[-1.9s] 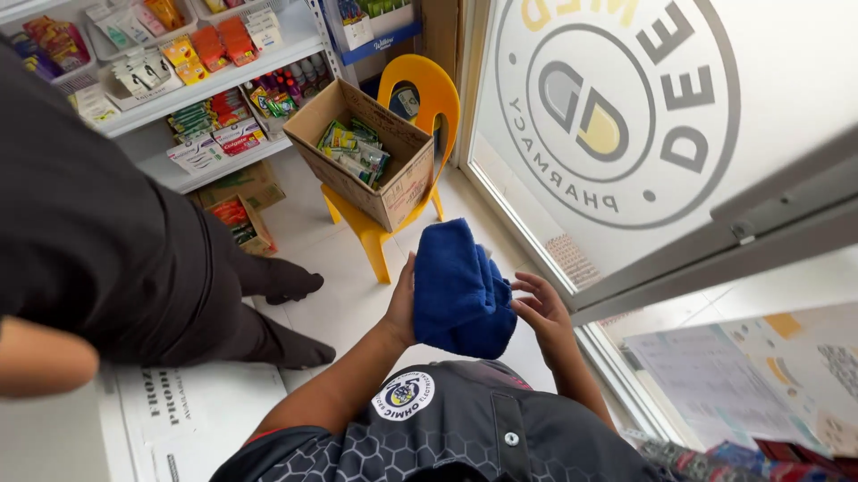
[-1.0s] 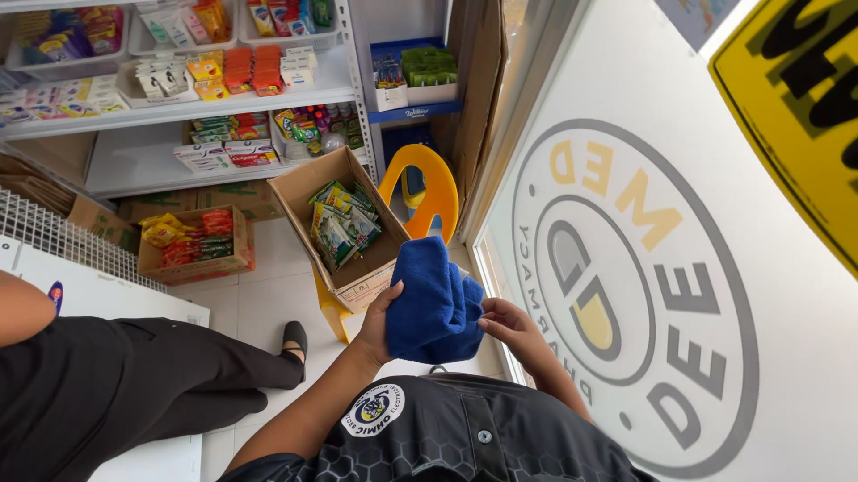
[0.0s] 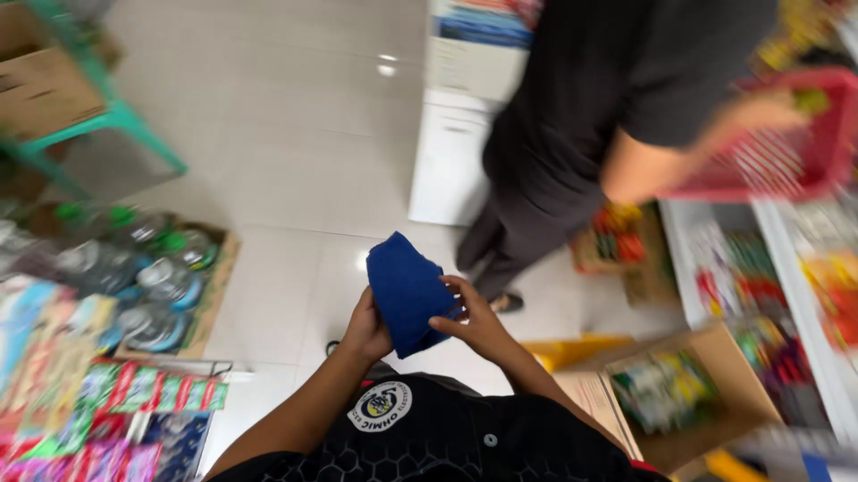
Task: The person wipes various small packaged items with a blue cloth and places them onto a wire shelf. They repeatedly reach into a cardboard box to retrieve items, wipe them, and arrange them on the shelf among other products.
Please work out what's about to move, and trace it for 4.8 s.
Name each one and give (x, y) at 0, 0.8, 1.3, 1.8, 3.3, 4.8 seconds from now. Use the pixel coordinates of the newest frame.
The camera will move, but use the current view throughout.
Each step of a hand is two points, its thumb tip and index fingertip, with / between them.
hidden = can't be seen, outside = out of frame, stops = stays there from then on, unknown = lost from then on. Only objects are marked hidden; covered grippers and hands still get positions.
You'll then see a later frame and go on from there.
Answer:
blue cloth: (409, 295) outside outside outside outside hidden
left hand: (378, 278)/(413, 274) outside outside outside outside unknown
right hand: (432, 321)/(439, 282) outside outside outside unknown

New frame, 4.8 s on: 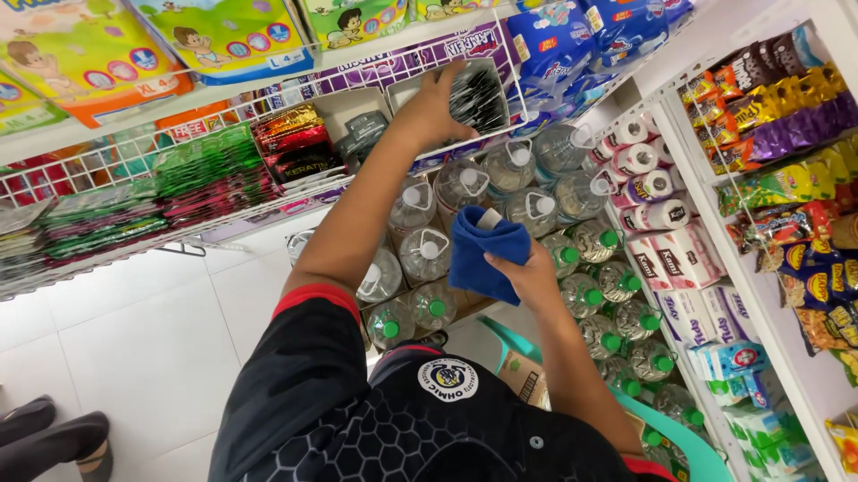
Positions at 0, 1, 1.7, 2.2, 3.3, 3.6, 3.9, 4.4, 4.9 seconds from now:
blue cloth: (485, 254) (489, 265) (488, 267) (488, 346) outside outside (529, 473) (528, 430) (534, 426)
bunch of white sachets: (449, 96) (464, 80) (459, 80) (429, 148) (504, 394) (509, 422) (507, 399) stops
left hand: (472, 141)/(460, 58) (463, 122)/(473, 82) (445, 102)/(467, 77) (433, 185)/(441, 136) (496, 402)/(507, 396) (501, 450)/(523, 427) (518, 473)/(534, 446) (508, 444)/(520, 427) (518, 442)/(527, 427)
right hand: (488, 257)/(493, 239) (490, 270)/(497, 248) (489, 272)/(495, 247) (486, 352)/(497, 334) outside outside/(556, 478) (530, 465)/(533, 448) (524, 369)/(565, 364) (512, 373)/(536, 358)

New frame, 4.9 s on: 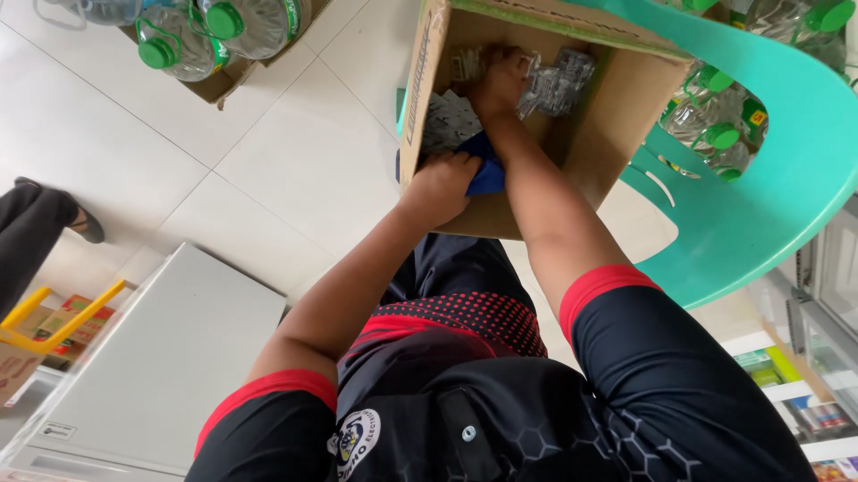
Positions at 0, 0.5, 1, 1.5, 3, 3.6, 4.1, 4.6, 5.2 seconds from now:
blue cloth: (483, 166) (490, 164) (466, 203) (420, 332) (171, 472) outside outside outside outside
clear packet with yellow label: (466, 63) (478, 82) (490, 102) hidden (200, 388) (219, 361) (237, 335) (232, 366) (228, 396)
clear packet with yellow label: hidden hidden hidden hidden hidden hidden (309, 355) (309, 381) (309, 409)
left hand: (463, 195)/(473, 171) (472, 199)/(485, 172) (429, 223)/(441, 185) (395, 302)/(395, 283) outside/(135, 429) outside outside outside outside/(70, 464)
right hand: (462, 86)/(495, 45) (472, 61)/(488, 51) (501, 92)/(513, 92) (457, 207)/(436, 183) (188, 389)/(163, 352) (270, 306)/(246, 289) (259, 339)/(228, 295) (254, 371)/(214, 317) (252, 405)/(251, 367)

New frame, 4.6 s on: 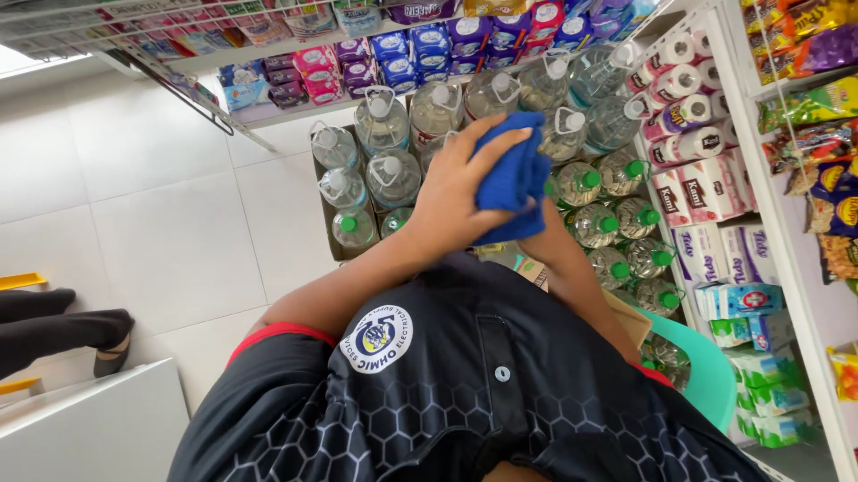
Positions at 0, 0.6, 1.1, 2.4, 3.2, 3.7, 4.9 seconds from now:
blue cloth: (509, 177) (428, 187) (430, 204) (458, 147) (329, 149) (456, 200) (397, 184)
clear packet with yellow label: (526, 170) (493, 194) (496, 178) hidden hidden hidden hidden
clear packet with yellow label: (519, 226) (502, 248) (501, 245) (485, 204) (463, 199) hidden (431, 194)
left hand: (527, 209)/(519, 131) (432, 146)/(452, 149) (473, 166)/(480, 163) outside (301, 148)/(318, 127) (494, 252)/(482, 172) (395, 156)/(405, 171)
right hand: (509, 194)/(504, 162) (498, 209)/(484, 206) (493, 227)/(479, 192) (469, 166)/(464, 156) (468, 185)/(455, 184) (484, 164)/(450, 147) (452, 202)/(451, 190)

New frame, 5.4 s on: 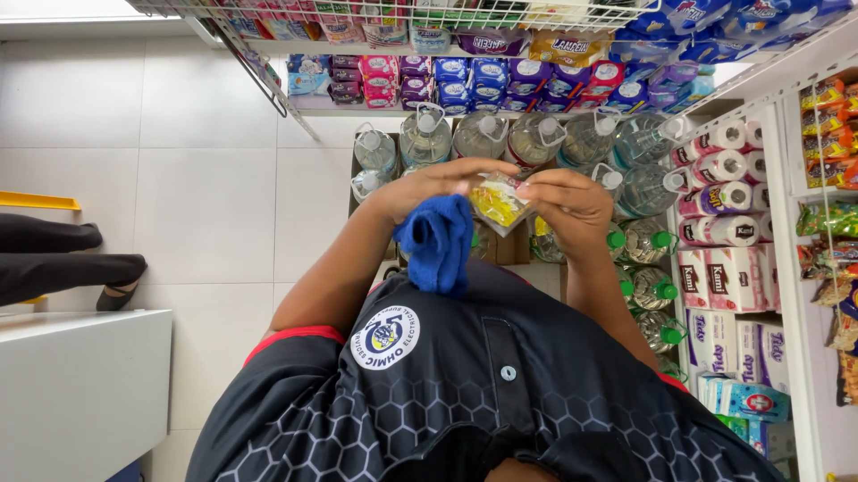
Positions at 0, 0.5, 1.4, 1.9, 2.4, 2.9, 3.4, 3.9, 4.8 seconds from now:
blue cloth: (437, 241) (484, 199) (497, 173) (491, 169) (528, 155) (448, 122) (523, 147) (499, 133) (473, 141)
clear packet with yellow label: (497, 204) (519, 147) (510, 120) (504, 65) (498, 8) hidden hidden hidden hidden
clear packet with yellow label: (540, 229) (549, 235) (532, 220) (525, 215) (548, 215) (520, 187) (508, 179) (495, 169) (520, 170)
left hand: (471, 197)/(513, 169) (493, 155)/(496, 148) (494, 125)/(504, 112) (449, 4)/(449, 12) (528, 83)/(536, 37) (426, 109)/(444, 107) (498, 212)/(523, 125) (480, 121)/(493, 110) (475, 157)/(460, 117)
right hand: (531, 197)/(529, 190) (556, 201)/(539, 143) (509, 182)/(508, 172) (501, 180)/(501, 167) (537, 166)/(543, 146) (543, 178)/(523, 148) (537, 162)/(517, 147) (516, 162)/(494, 136) (544, 164)/(540, 126)

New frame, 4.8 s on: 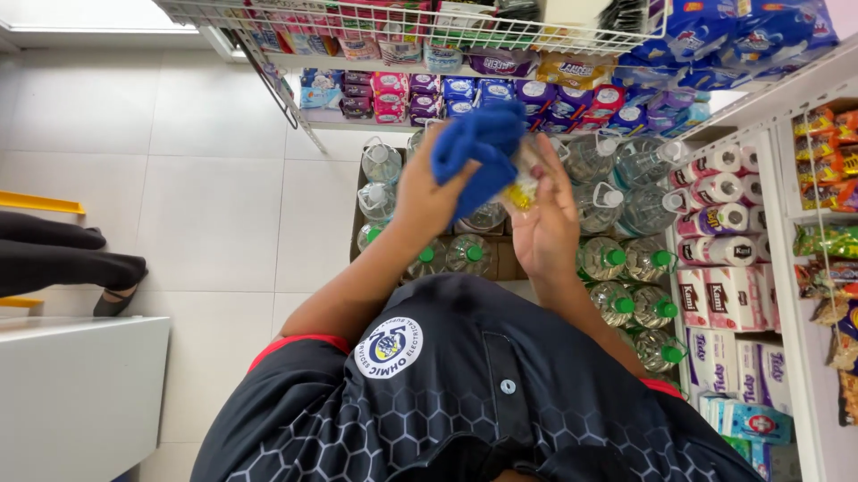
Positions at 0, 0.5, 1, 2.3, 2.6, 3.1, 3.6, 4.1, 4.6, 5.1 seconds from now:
blue cloth: (479, 154) (556, 194) (560, 187) (472, 147) (463, 159) (449, 189) (491, 229) (544, 353) (560, 378) (546, 380)
clear packet with yellow label: (524, 182) (532, 210) (538, 235) outside outside outside hidden hidden hidden hidden
left hand: (481, 169)/(466, 131) (572, 248)/(589, 188) (557, 199)/(568, 158) (494, 115)/(484, 112) (484, 128)/(474, 129) (452, 145)/(453, 146) (475, 177)/(510, 197) (544, 343)/(557, 329) (555, 350)/(561, 353) (574, 374)/(580, 360)
right hand: (547, 176)/(543, 140) (556, 226)/(544, 207) (567, 219)/(550, 190) outside outside (532, 22)/outside (505, 247)/(520, 223) (562, 377)/(569, 365) (604, 399)/(603, 392) (587, 367)/(586, 368)

